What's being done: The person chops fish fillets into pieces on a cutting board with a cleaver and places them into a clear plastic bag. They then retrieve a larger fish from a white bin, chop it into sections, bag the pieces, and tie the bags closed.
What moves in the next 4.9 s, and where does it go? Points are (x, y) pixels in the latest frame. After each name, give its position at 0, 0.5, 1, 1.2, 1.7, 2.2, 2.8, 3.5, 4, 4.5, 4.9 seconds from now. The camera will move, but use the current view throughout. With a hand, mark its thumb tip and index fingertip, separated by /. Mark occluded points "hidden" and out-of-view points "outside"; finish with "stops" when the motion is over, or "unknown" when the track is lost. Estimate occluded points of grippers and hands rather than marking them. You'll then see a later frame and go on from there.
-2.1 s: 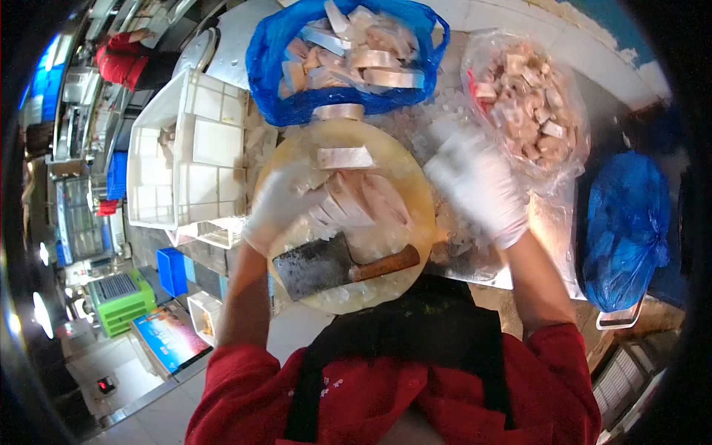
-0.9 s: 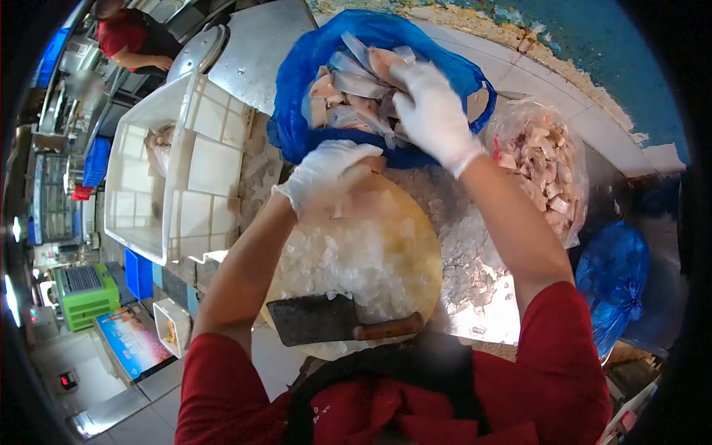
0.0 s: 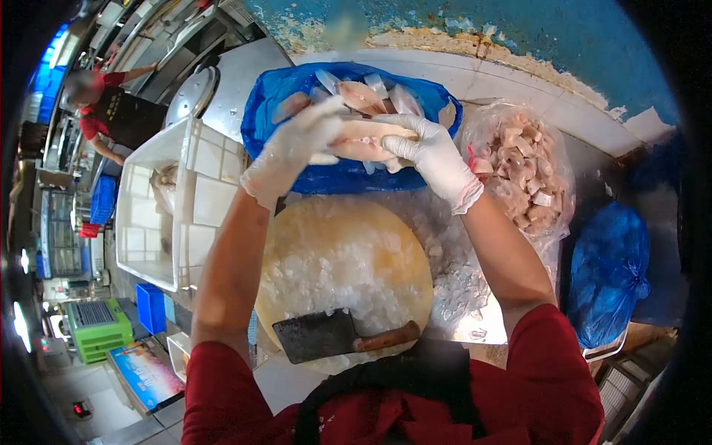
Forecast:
cleaver with wooden handle: (334, 336) (334, 336) (328, 334) (337, 339) (368, 312) (296, 283) (317, 272) (316, 269) (190, 368) (313, 272) (285, 263)
long fish steak: (367, 140) (339, 193) (299, 265) (303, 255) (319, 260) (312, 252) (315, 254) (317, 252) (170, 280) (313, 276) (284, 259)
left hand: (333, 131)/(335, 97) (332, 208)/(324, 184) (287, 238)/(304, 263) (283, 243)/(291, 250) (305, 270)/(299, 243) (313, 271)/(295, 246) (318, 267)/(294, 248) (323, 268)/(303, 256) (143, 312)/(159, 305) (279, 296)/(265, 285) (286, 303)/(267, 287)
right hand: (383, 142)/(377, 128) (397, 226)/(390, 206) (368, 339)/(348, 322) (388, 363)/(357, 335) (383, 357)/(394, 348) (319, 321)/(336, 311) (338, 303)/(355, 300) (332, 300)/(348, 296) (210, 386)/(231, 380) (331, 302)/(350, 293) (313, 305)/(330, 300)

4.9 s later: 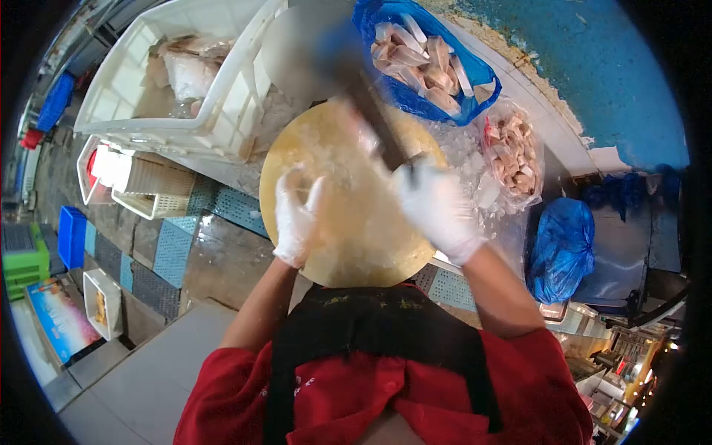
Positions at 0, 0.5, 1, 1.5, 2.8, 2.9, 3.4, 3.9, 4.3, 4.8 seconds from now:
cleaver with wooden handle: (376, 125) (386, 148) (352, 162) (346, 163) (423, 172) (423, 172) (423, 172) (405, 163) (426, 177) (387, 126)
long fish steak: (359, 128) (357, 141) (346, 170) (345, 190) (404, 214) (406, 209) (472, 47) hidden hidden hidden
fish offcut with fin: hidden hidden hidden hidden hidden (514, 157) (479, 152) (333, 195) (312, 194) (354, 195)
left hand: (324, 186)/(299, 167) (384, 161)/(351, 122) (361, 180)/(343, 169) (357, 203)/(341, 184) (401, 226)/(393, 212) (405, 224)/(395, 213) (485, 55)/(473, 37) (331, 197)/(336, 170) (298, 167)/(302, 154) (335, 205)/(329, 200)
right hand: (399, 171)/(410, 173) (404, 181)/(414, 187) (384, 202)/(383, 199) (367, 200)/(367, 195) (488, 170)/(491, 166) (512, 161)/(520, 151) (478, 160)/(462, 143) (423, 208)/(427, 163) (437, 217)/(440, 212) (414, 186)/(430, 184)

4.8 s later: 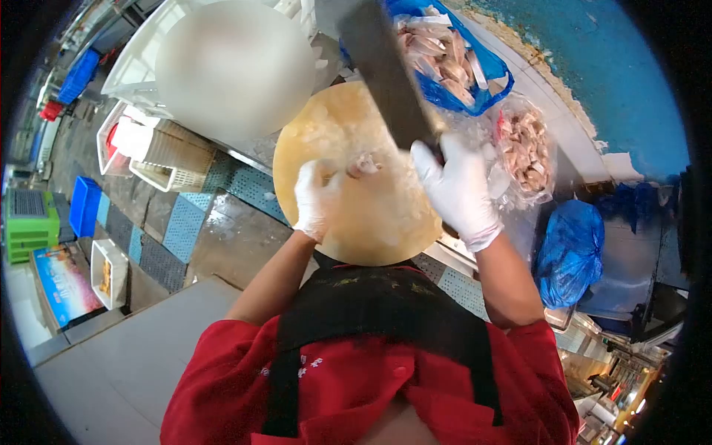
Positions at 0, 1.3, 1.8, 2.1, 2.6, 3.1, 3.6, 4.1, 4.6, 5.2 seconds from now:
cleaver with wooden handle: (395, 95) (505, 238) (485, 204) (467, 203) (417, 177) (402, 163) (401, 165) (417, 155) (465, 20) (387, 153)
fish offcut with fin: (364, 166) (498, 141) hidden hidden hidden hidden hidden hidden hidden hidden
large pale fish: (214, 48) (214, 48) (214, 48) (214, 48) (214, 48) (225, 57) outside (325, 137) (329, 156) (326, 161)
left hand: (344, 174)/(339, 168) (511, 126)/(504, 135) (392, 138)/(399, 119) (377, 195)/(397, 179) (253, 13)/outside (200, 52)/(208, 35) (140, 22)/outside (293, 172)/(285, 196) (294, 188)/(273, 200) (292, 188)/(271, 197)
right hand: (417, 147)/(434, 149) (501, 263)/(495, 269) (488, 232)/(485, 239) (470, 238)/(472, 247) (424, 213)/(429, 218) (400, 196)/(406, 198) (404, 198)/(410, 203) (427, 184)/(427, 183) (481, 46)/(488, 60) (403, 178)/(411, 177)

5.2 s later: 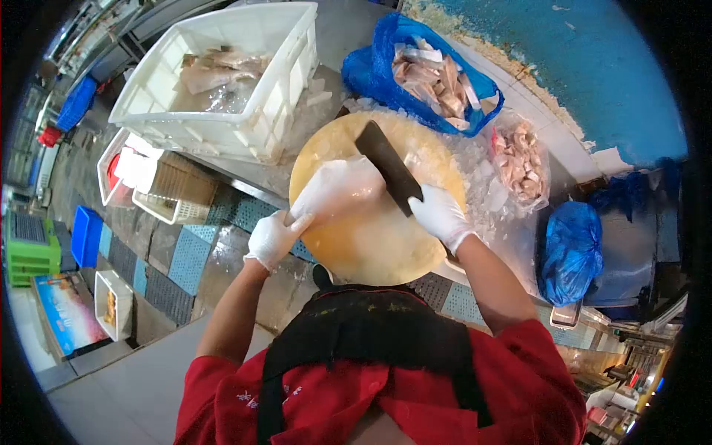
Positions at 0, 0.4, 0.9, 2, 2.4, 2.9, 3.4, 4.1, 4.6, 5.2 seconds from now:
cleaver with wooden handle: (396, 178) (538, 46) (412, 169) (487, 50) (426, 104) (395, 165) (556, 30) (523, 23) (483, 23) (462, 42)
large pale fish: (339, 189) (366, 183) (362, 187) (370, 179) (373, 176) (372, 180) (376, 176) (381, 171) (397, 159) (400, 163)
left hand: (311, 217)/(289, 226) (341, 220)/(323, 208) (336, 219)/(317, 210) (346, 214)/(324, 204) (350, 213)/(332, 202) (348, 213)/(334, 203) (351, 207)/(332, 202) (361, 205)/(343, 199) (379, 197)/(362, 191) (348, 221)/(344, 201)
right hand: (413, 200)/(419, 199) (547, 67)/(550, 84) (425, 187)/(432, 193) (484, 56)/(494, 69) (449, 136)/(462, 133) (407, 198)/(411, 194) (519, 42)/(506, 37) (458, 33)/(458, 47) (476, 40)/(488, 58) (460, 59)/(465, 71)

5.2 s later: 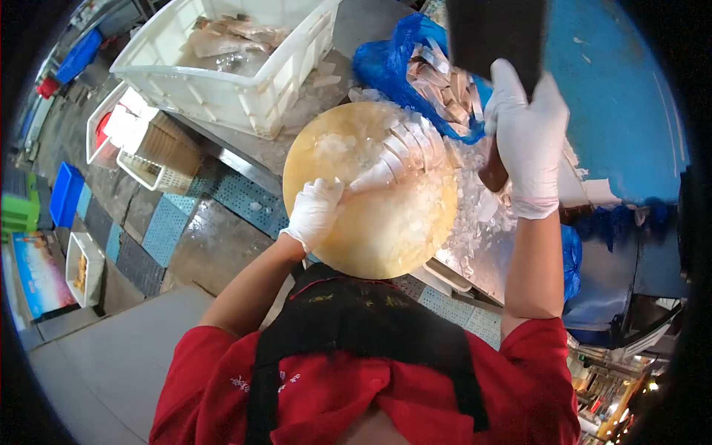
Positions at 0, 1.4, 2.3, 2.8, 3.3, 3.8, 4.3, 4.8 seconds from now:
cleaver with wooden handle: (496, 50) (388, 137) (353, 181) (359, 223) (371, 222) stops
large pale fish: (398, 158) (394, 166) (415, 154) (415, 154) (415, 154) (415, 154) (409, 144) (434, 140)
fish tail stub: hidden hidden (338, 213) (294, 17) hidden hidden hidden hidden
small fish end pieces: hidden hidden hidden (365, 194) (396, 165) (529, 174) hidden hidden
left hand: (340, 206)/(339, 186) (335, 207)/(326, 204) (338, 202)/(331, 200) (351, 90)/(346, 49) (381, 187)/(392, 165) (516, 204)/(527, 183) (415, 191)/(409, 137) (458, 151)/(449, 116)
right hand: (494, 64)/(493, 77) (410, 168)/(419, 158) (375, 206)/(384, 207) (379, 251)/(394, 240) (407, 202)/(412, 202) (527, 178)/(524, 171) (436, 154)/(444, 121) (469, 120)/(458, 109)

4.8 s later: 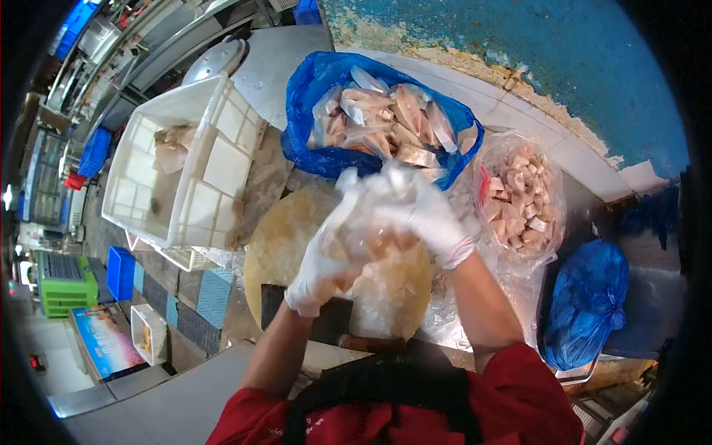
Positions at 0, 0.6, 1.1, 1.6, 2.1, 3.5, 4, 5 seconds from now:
cleaver with wooden handle: (323, 323) (323, 323) (323, 323) (323, 323) (323, 323) (323, 323) (323, 320) (231, 255)
large pale fish: (369, 222) (366, 106) (379, 107) stops
oval fish steak: hidden (420, 207) (428, 220) (437, 210) (417, 209) (349, 144) (360, 156) (360, 156)
small fish chunk: (472, 153) (472, 153) (472, 153) (472, 153) (476, 166) (402, 247) (320, 264) (294, 261)
left hand: (363, 262)/(363, 199) (341, 95)/(338, 84) (391, 169)/(405, 154) (428, 218)/(435, 199) (419, 216)/(417, 207) (326, 153)/(345, 139) (328, 274)/(330, 244) (270, 278)/(261, 273)
right hand: (376, 207)/(380, 178) (389, 91)/(402, 67) (419, 216)/(425, 197) (442, 215)/(437, 212) (480, 157)/(483, 133) (393, 267)/(388, 247) (351, 349)/(344, 319) (227, 308)/(253, 304)

